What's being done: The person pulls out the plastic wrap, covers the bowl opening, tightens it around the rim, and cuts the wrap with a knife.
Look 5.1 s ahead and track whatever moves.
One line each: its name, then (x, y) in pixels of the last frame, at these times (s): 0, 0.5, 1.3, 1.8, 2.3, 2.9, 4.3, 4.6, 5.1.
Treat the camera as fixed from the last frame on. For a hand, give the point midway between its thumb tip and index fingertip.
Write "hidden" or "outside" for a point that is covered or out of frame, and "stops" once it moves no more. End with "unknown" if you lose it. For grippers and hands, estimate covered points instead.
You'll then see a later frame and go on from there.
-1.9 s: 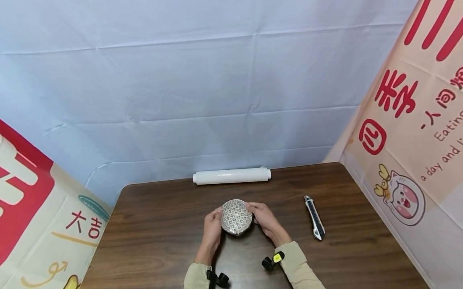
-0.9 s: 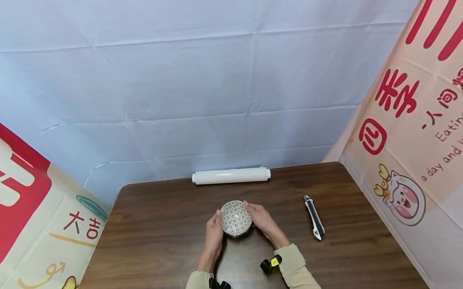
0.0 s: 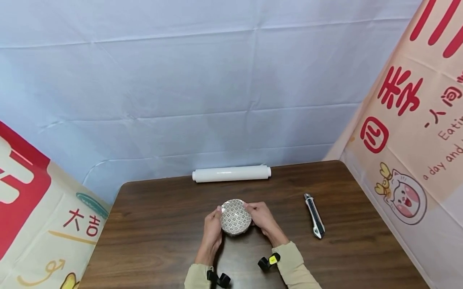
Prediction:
patterned bowl with clear plastic wrap: (236, 217) (236, 218) (234, 211) stops
right hand: (248, 206) (249, 207) (253, 207) (248, 193) (249, 195) stops

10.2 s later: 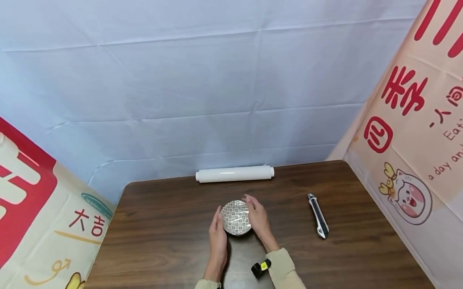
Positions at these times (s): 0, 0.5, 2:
right hand: (251, 196) (251, 201) (252, 207)

